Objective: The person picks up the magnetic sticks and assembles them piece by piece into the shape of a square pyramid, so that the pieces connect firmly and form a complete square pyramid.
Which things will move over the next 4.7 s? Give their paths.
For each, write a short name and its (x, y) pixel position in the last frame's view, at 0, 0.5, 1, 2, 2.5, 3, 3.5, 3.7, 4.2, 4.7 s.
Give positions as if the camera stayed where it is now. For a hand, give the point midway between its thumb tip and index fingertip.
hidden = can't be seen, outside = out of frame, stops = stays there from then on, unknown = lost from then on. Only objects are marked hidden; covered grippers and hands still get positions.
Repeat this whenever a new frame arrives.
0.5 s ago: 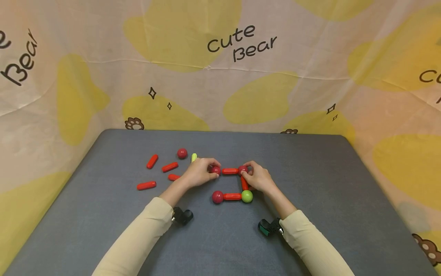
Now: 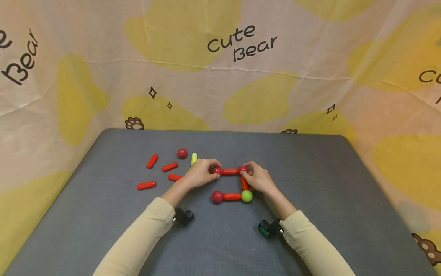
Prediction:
lime green magnetic stick: (194, 158) (194, 158) (195, 159) (199, 161) (201, 163) (203, 168) (207, 179) (209, 183) (214, 184) (215, 182)
left hand: (218, 172) (214, 166) (196, 155) (197, 160) (198, 163) (202, 168) (205, 179) (207, 182) (212, 181) (213, 180)

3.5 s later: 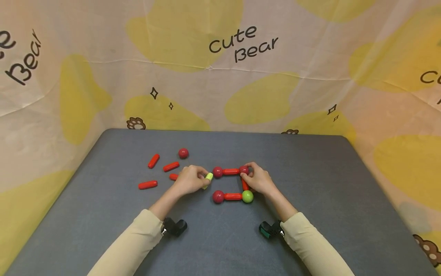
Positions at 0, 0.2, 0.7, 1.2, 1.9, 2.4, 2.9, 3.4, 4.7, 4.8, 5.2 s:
lime green magnetic stick: (208, 179) (210, 183) (215, 184) (216, 182) stops
red magnetic stick: (174, 177) (174, 177) (174, 177) (174, 177) (174, 177) (174, 177) (174, 177) (174, 177) (180, 178) (180, 178) (184, 180)
left hand: (206, 179) (209, 182) (213, 181) (214, 180) (216, 181) (215, 181) (201, 169) (183, 171) (181, 179) (181, 179) (185, 179)

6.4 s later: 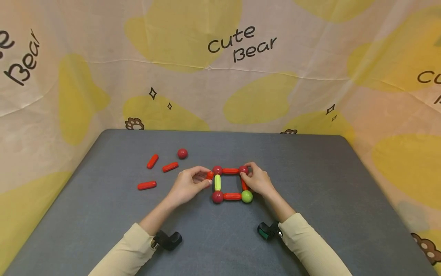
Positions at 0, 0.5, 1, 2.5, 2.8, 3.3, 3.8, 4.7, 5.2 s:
red magnetic ball: (217, 170) (217, 170) (217, 170) (216, 170) (213, 172) (211, 179) (211, 181) stops
lime green magnetic stick: (218, 182) (218, 182) (218, 182) (217, 180) (218, 184) (220, 189) stops
red magnetic stick: (209, 176) (217, 185) (217, 188) (218, 190) (224, 190) (231, 193) stops
left hand: (209, 178) (217, 186) (216, 189) (215, 169) (212, 171) (210, 179) (210, 181) (173, 178) (146, 174)
right hand: (240, 171) (240, 171) (240, 171) (243, 186) (244, 181) (244, 177) stops

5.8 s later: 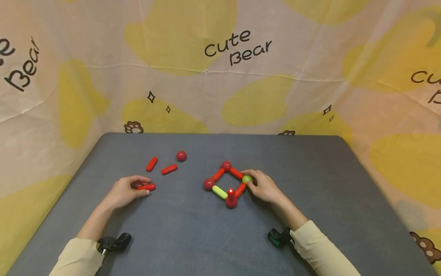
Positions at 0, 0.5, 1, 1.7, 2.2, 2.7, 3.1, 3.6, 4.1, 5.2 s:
red magnetic ball: (209, 184) (209, 184) (209, 184) (209, 184) (209, 184) (209, 184) (209, 184) (209, 184) (209, 187) (214, 198)
lime green magnetic stick: (220, 192) (220, 192) (220, 192) (220, 192) (220, 192) (220, 192) (220, 192) (220, 192) (221, 193) (229, 196)
red magnetic stick: (231, 195) (231, 195) (231, 195) (231, 195) (231, 195) (231, 195) (231, 195) (231, 195) (235, 193) (244, 188)
red magnetic stick: (146, 187) (147, 187) (157, 180) (180, 175) (200, 176) (208, 176) (208, 176) (208, 177) (208, 181) (215, 190)
left hand: (147, 187) (147, 188) (157, 182) (180, 178) (200, 179) (207, 177) (208, 178) (207, 180) (206, 186) (207, 189)
right hand: (241, 178) (241, 178) (241, 177) (241, 178) (241, 178) (241, 178) (241, 178) (241, 177) (240, 174) (239, 169)

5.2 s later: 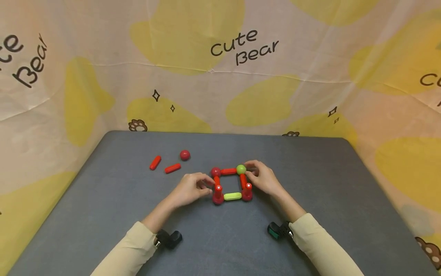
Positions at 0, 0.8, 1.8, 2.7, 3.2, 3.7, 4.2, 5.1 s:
red magnetic ball: (218, 199) (218, 199) (230, 203) stops
lime green magnetic stick: (232, 196) (233, 196) (241, 192) stops
red magnetic stick: (248, 189) (249, 189) (252, 178) stops
red magnetic stick: (218, 190) (218, 191) (232, 196) stops
left hand: (211, 189) (215, 171) (210, 181) (205, 180) (180, 161) (175, 163) (174, 166) (181, 168)
right hand: (243, 170) (245, 190) (244, 181) stops

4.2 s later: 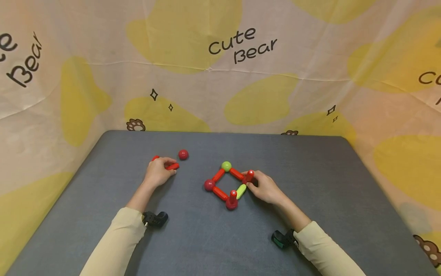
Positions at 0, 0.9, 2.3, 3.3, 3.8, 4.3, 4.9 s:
red magnetic ball: (232, 205) (232, 205) (232, 205) (232, 205) (235, 202) (241, 197) (246, 195)
lime green magnetic stick: (240, 191) (240, 191) (240, 191) (240, 191) (240, 186) (241, 182) (242, 181)
red magnetic stick: (250, 176) (250, 176) (250, 176) (250, 176) (247, 170) (243, 164) (241, 163)
red magnetic stick: (233, 196) (233, 196) (233, 196) (233, 196) (237, 194) (243, 189) (248, 187)
red magnetic stick: (172, 166) (179, 168) (208, 173) (209, 177) (209, 181) (212, 186) (216, 190)
left hand: (172, 166) (179, 167) (207, 174) (208, 179) (207, 188) (211, 194) (213, 199)
right hand: (242, 180) (242, 182) (242, 180) (242, 179) (242, 174) (239, 170) (237, 168)

